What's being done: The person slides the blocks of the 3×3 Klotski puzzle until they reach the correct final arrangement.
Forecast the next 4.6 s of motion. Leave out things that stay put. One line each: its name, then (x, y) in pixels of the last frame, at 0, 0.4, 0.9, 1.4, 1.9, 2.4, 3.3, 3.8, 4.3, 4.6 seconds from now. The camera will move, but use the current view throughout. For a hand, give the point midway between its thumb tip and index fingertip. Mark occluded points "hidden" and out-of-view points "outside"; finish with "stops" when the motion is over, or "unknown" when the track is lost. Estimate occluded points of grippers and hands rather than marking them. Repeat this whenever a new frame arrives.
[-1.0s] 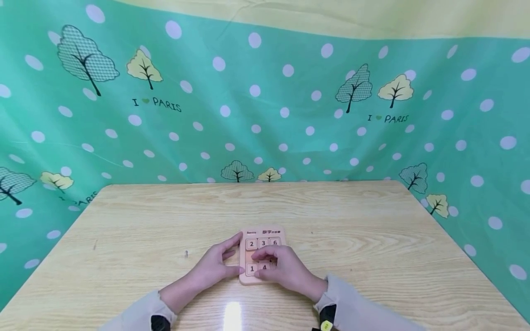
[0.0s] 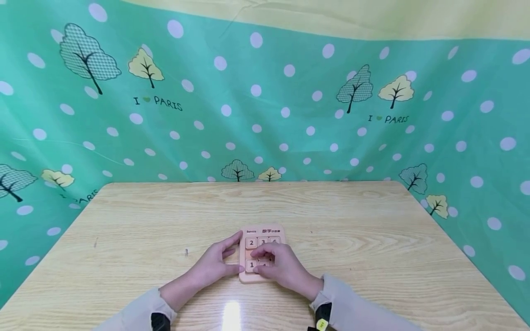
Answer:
number 1 tile: (252, 266) (252, 262) (251, 258) stops
number 4 tile: (264, 267) (264, 267) (264, 267) (264, 267) (264, 267) (264, 267) (258, 267) (252, 268) stops
right hand: (249, 266) (246, 263) (246, 259) (246, 256) (256, 262) (265, 269) (260, 270) (253, 270) (266, 267) (276, 267)

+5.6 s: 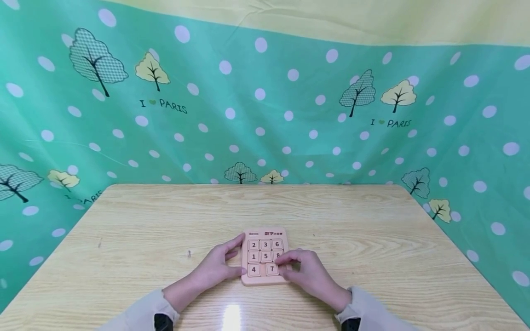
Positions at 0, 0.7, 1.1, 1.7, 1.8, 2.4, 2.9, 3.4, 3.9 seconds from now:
number 8 tile: (277, 256) (277, 256) (277, 256) (277, 256) (277, 256) (278, 256) (279, 260) (280, 268) (280, 268)
right hand: (274, 271) (268, 271) (276, 260) (276, 257) (276, 257) (277, 258) (278, 261) (279, 270) (279, 256)

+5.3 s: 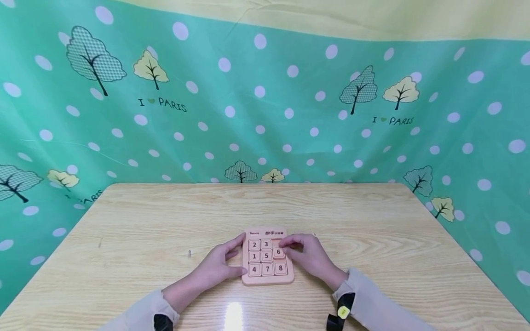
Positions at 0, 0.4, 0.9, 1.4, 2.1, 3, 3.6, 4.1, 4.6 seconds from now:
number 3 tile: (266, 245) (266, 245) (266, 245) (266, 245) (266, 244) (271, 244) (278, 244) (278, 244) hidden
right hand: (279, 250) (279, 254) (269, 247) (260, 243) (257, 245) (262, 246) (268, 245) (262, 244) (252, 245)

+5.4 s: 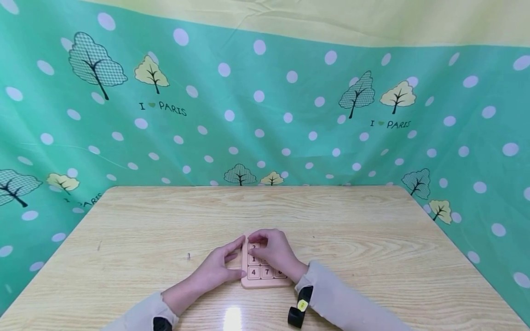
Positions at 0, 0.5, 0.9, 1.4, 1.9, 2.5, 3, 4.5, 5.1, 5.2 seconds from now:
number 1 tile: (253, 259) (253, 259) (253, 259) (253, 259) (253, 259) (253, 259) (253, 259) (254, 256) (254, 249) (254, 248)
number 2 tile: (253, 246) (254, 247) (256, 247) (263, 246) (266, 247) hidden hidden hidden (266, 247) (266, 247)
right hand: (244, 247) (244, 247) (246, 247) (254, 247) (257, 247) (252, 253) (251, 256) (250, 255) (250, 249) (250, 248)

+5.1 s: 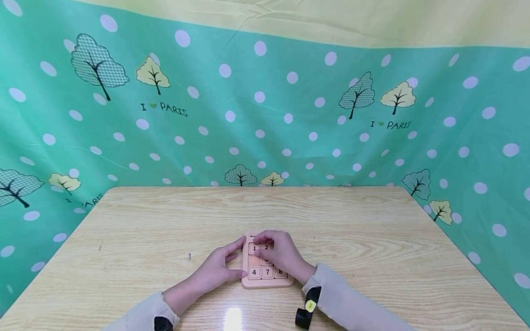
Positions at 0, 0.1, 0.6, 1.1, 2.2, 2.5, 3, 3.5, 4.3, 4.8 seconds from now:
number 4 tile: (254, 272) (254, 272) (254, 272) (254, 272) (254, 273) (253, 272) (254, 265) (254, 260) stops
right hand: (250, 249) (250, 248) (251, 250) (252, 264) (251, 275) (251, 273) (250, 265) (250, 261) (263, 268) (271, 274)

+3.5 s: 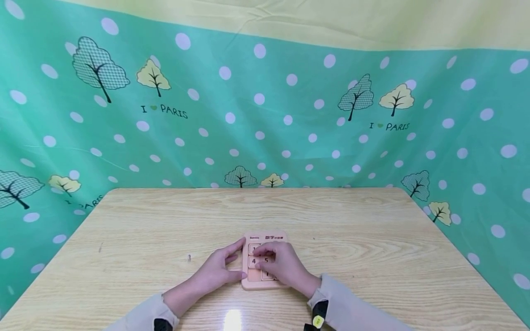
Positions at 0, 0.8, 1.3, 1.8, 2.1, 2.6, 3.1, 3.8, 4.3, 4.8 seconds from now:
number 7 tile: (267, 275) (267, 275) (267, 275) (268, 273) (267, 273) (261, 274) (255, 274) stops
right hand: (250, 262) (263, 269) (270, 275) (270, 276) (269, 276) (262, 276) (256, 276) (278, 273) (283, 273) unknown

